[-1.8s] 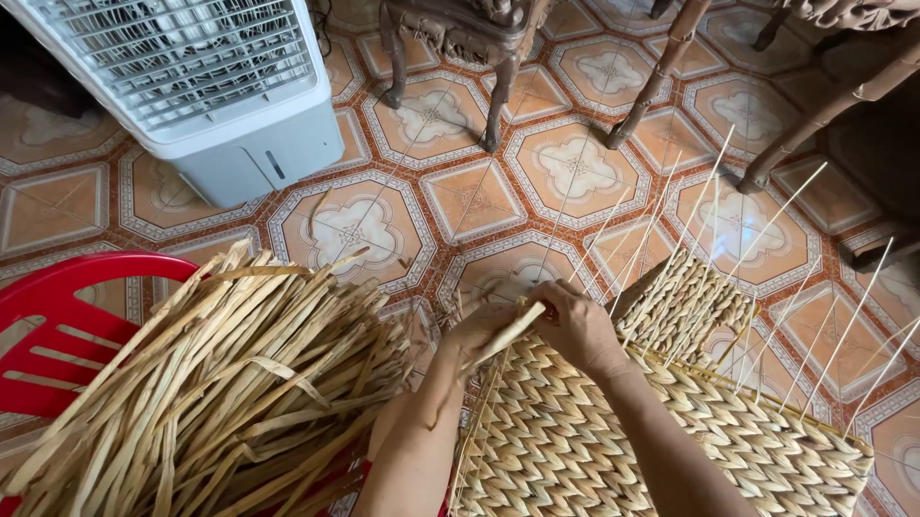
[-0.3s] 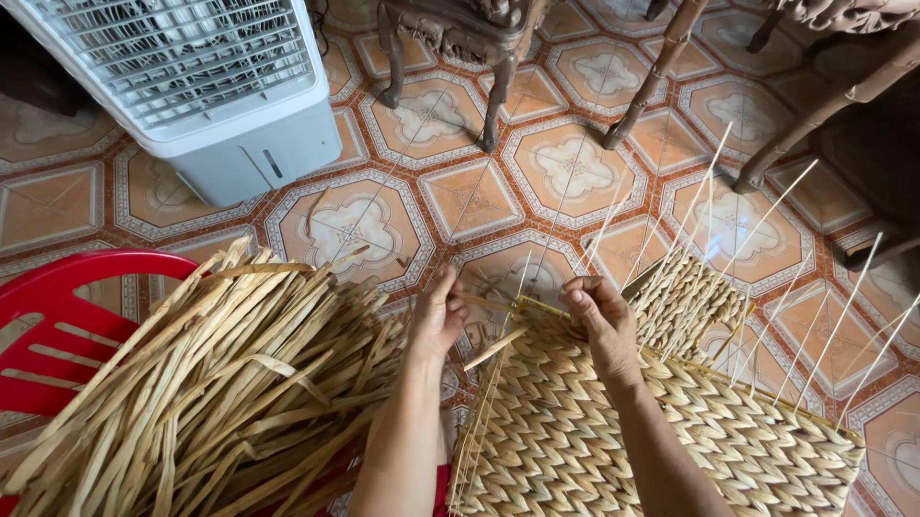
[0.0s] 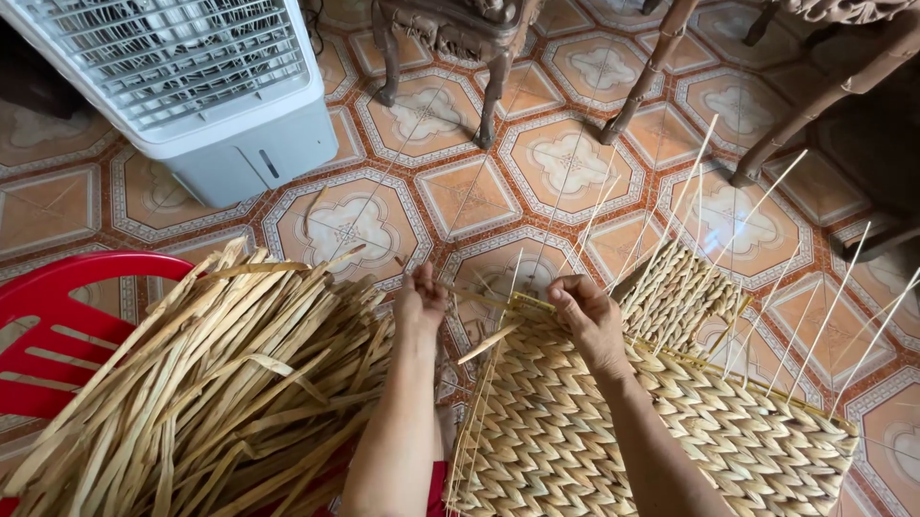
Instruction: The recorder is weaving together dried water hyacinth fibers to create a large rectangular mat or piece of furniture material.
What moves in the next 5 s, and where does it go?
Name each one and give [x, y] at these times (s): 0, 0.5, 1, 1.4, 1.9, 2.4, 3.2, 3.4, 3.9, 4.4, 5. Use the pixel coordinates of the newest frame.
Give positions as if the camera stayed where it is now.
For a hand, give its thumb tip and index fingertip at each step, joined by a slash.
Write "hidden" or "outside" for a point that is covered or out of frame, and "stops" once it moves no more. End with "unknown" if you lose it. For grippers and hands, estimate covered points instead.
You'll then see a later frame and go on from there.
long tan hyacinth strand: [477, 299] [517, 317] [566, 340] [556, 283] [534, 283] [527, 279] [517, 269] [511, 275] [498, 295] [498, 302] [517, 314]
left hand: [409, 275]/[423, 273] [556, 276]/[567, 253] [513, 291]/[524, 291] [519, 289]/[521, 288] [524, 291]/[520, 293] [524, 291]/[520, 289] [516, 292]/[523, 297] [510, 294]/[515, 293] [502, 292]/[512, 294] [501, 294]/[510, 296] [503, 305]/[514, 307]
right hand: [555, 293]/[552, 295] [585, 297]/[545, 316] [622, 408]/[614, 418] [588, 322]/[579, 312] [544, 307]/[542, 300] [535, 307]/[541, 306] [525, 297]/[526, 294] [525, 281]/[515, 266] [529, 316]/[523, 323] [543, 313]/[526, 311] [547, 316]/[538, 325]

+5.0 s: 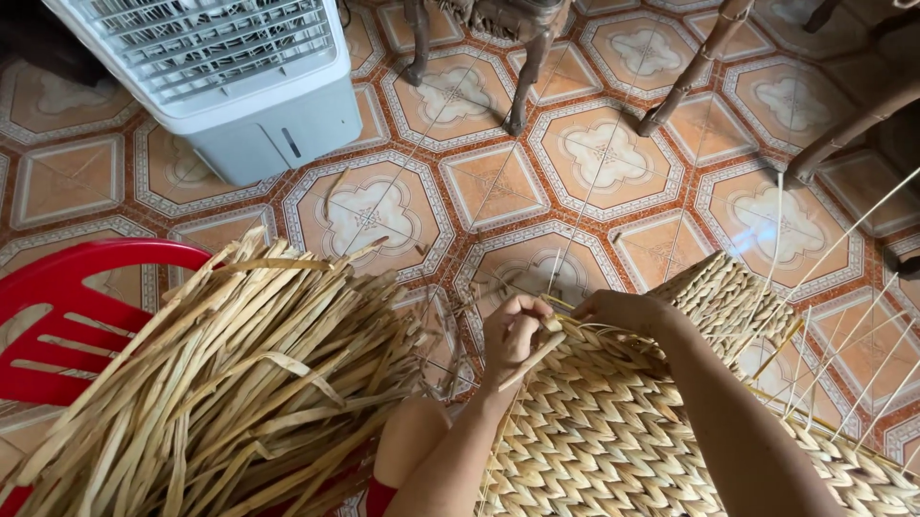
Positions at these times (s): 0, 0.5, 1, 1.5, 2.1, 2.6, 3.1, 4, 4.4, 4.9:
short pale hyacinth strand: [530, 360] [541, 340] [535, 325] [547, 303] [559, 302] [557, 305] [557, 305] hidden hidden hidden
left hand: [534, 311]/[545, 314] [550, 345]/[541, 328] [539, 327]/[547, 326] [550, 316]/[555, 316] [576, 322]/[575, 329] [572, 327]/[581, 326] [570, 328]/[571, 329] [576, 315]/[566, 311] [574, 309]/[569, 294] [568, 313]/[580, 314]
right hand: [577, 322]/[566, 331] [592, 324]/[593, 338] [578, 315]/[570, 315] [568, 314]/[557, 310] [564, 280]/[567, 282] [568, 297]/[566, 296] [571, 300]/[565, 296] [573, 308]/[572, 309] [569, 315]/[565, 308] [593, 335]/[595, 327]

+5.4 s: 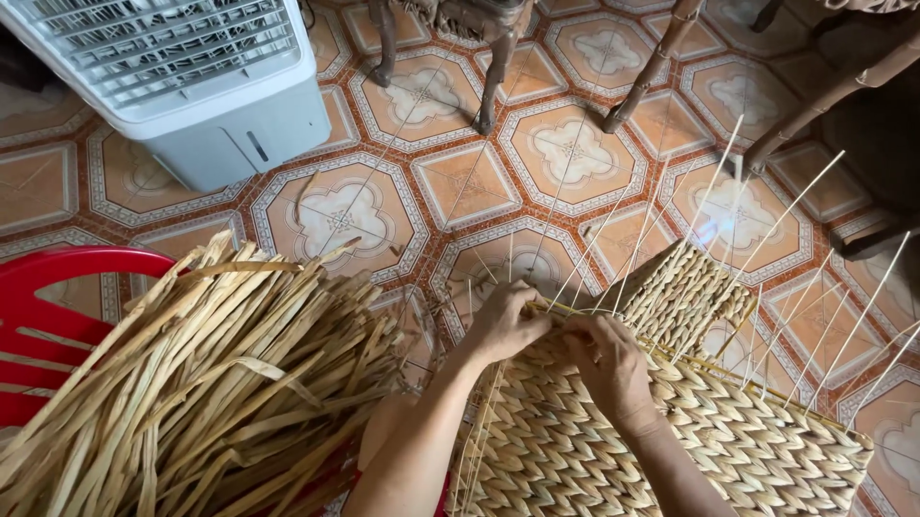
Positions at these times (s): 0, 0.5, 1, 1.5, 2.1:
large woven hyacinth mat: [653, 437] [650, 442] [656, 444] [661, 442] [672, 444]
left hand: [546, 327]/[537, 311] [533, 307]/[529, 320] [534, 301]/[543, 306] [537, 309]/[548, 313] [564, 318]/[565, 321]
right hand: [570, 336]/[572, 330] [559, 334]/[564, 329] [557, 359]/[559, 318] [561, 365]/[560, 322] [674, 383]/[685, 359]

